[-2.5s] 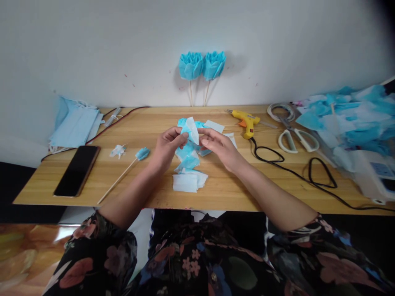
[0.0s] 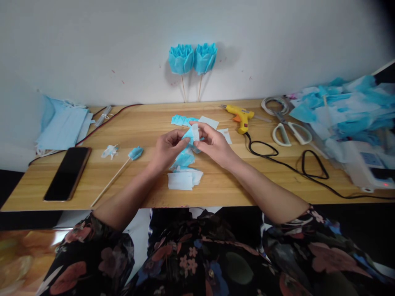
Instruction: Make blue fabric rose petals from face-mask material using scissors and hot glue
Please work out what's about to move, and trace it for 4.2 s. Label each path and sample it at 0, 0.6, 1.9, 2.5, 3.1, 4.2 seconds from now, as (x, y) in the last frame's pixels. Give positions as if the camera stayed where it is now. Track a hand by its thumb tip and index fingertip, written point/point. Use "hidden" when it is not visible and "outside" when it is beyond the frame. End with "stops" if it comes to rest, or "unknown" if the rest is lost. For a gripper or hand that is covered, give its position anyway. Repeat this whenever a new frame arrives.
blue and white folded fabric petal: (193, 134) (194, 137) (197, 144) (197, 144) (197, 141) (184, 132)
left hand: (191, 139)/(187, 143) (193, 140)/(188, 145) (196, 144)/(191, 149) (196, 144)/(190, 149) (198, 145)/(191, 149) (181, 128)/(177, 138)
right hand: (193, 143)/(188, 124) (195, 139)/(192, 118) (200, 132)/(194, 119) (207, 123)/(197, 120) (195, 141)/(189, 124) (213, 116)/(214, 125)

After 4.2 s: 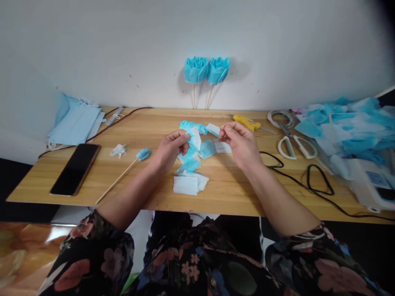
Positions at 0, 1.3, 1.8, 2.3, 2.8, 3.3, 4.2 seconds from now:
left hand: (192, 134)/(186, 143) (193, 135)/(187, 144) (196, 137)/(189, 147) (199, 139)/(189, 147) (196, 137)/(187, 146) (200, 141)/(192, 147) (197, 138)/(190, 146)
right hand: (224, 124)/(223, 133) (211, 139)/(206, 130) (205, 144)/(199, 148) (205, 146)/(198, 148) (204, 145)/(197, 142) (202, 146)/(199, 147) (202, 148)/(196, 142)

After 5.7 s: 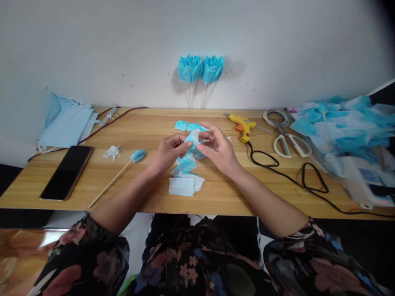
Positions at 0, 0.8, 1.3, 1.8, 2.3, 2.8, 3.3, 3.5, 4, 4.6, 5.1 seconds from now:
blue and white folded fabric petal: (193, 139) (194, 139) (197, 140) (197, 141) (195, 142) (193, 141) (193, 142) (193, 141) (194, 142) (198, 148) (198, 149)
left hand: (196, 143)/(188, 149) (196, 144)/(189, 150) (196, 141)/(189, 154) (195, 143)/(190, 151) (197, 147)/(189, 154) (196, 147)/(187, 154) (194, 147)/(185, 154) (194, 146)/(185, 153) (196, 148)/(186, 154) (198, 153)/(188, 159) (198, 153)/(190, 158)
right hand: (196, 147)/(199, 124) (197, 146)/(197, 128) (200, 145)/(199, 127) (199, 146)/(198, 128) (197, 147)/(196, 130) (197, 146)/(196, 128) (206, 135)/(201, 125) (205, 136)/(198, 134) (198, 148)/(200, 152) (197, 149)/(193, 132) (199, 146)/(194, 133)

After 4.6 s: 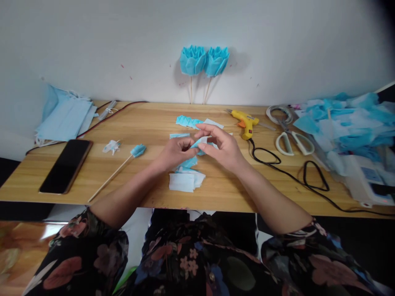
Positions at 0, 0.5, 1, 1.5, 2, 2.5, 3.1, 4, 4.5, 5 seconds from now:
left hand: (199, 149)/(189, 154) (200, 149)/(191, 154) (199, 147)/(190, 154) (199, 145)/(190, 152) (199, 149)/(192, 155) (198, 148)/(190, 154) (199, 148)/(190, 153) (198, 147)/(192, 153) (200, 141)/(192, 150) (197, 140)/(189, 148)
right hand: (199, 144)/(195, 127) (201, 142)/(196, 128) (205, 138)/(200, 125) (206, 141)/(198, 130) (201, 146)/(193, 129) (202, 146)/(190, 132) (202, 143)/(195, 127) (202, 146)/(188, 134) (203, 146)/(191, 129) (210, 132)/(202, 123)

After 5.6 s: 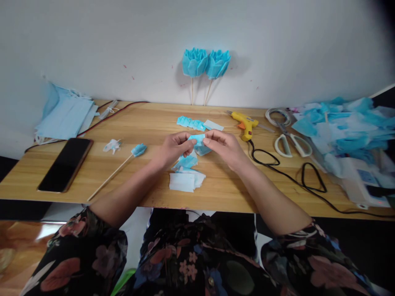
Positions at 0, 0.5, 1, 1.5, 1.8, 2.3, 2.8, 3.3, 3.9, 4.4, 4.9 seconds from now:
blue and white folded fabric petal: (197, 140) (196, 140) (196, 141) (197, 138) (200, 135) (198, 137) (206, 127) (217, 118) (209, 123) (209, 123) (203, 124)
left hand: (199, 141)/(190, 149) (197, 140)/(190, 149) (197, 140)/(189, 150) (192, 131)/(188, 145) (193, 135)/(189, 145) (191, 133)/(187, 142) (187, 118)/(192, 130) (219, 129)/(211, 140) (212, 131)/(203, 136) (212, 131)/(205, 134) (206, 130)/(198, 138)
right hand: (202, 139)/(204, 145) (200, 143)/(203, 146) (201, 140)/(203, 145) (204, 139)/(208, 144) (206, 137)/(209, 142) (202, 139)/(206, 144) (209, 131)/(210, 138) (219, 125)/(219, 133) (211, 129)/(212, 135) (210, 130)/(211, 137) (209, 132)/(208, 139)

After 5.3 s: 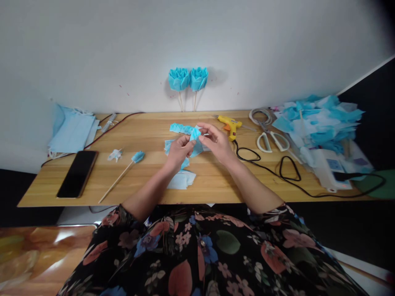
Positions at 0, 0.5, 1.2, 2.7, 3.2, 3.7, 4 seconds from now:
right hand: (199, 137)/(195, 125) (203, 135)/(200, 124) (200, 136)/(195, 128) (198, 140)/(194, 129) (199, 136)/(195, 128) (204, 128)/(199, 125) (201, 133)/(200, 125)

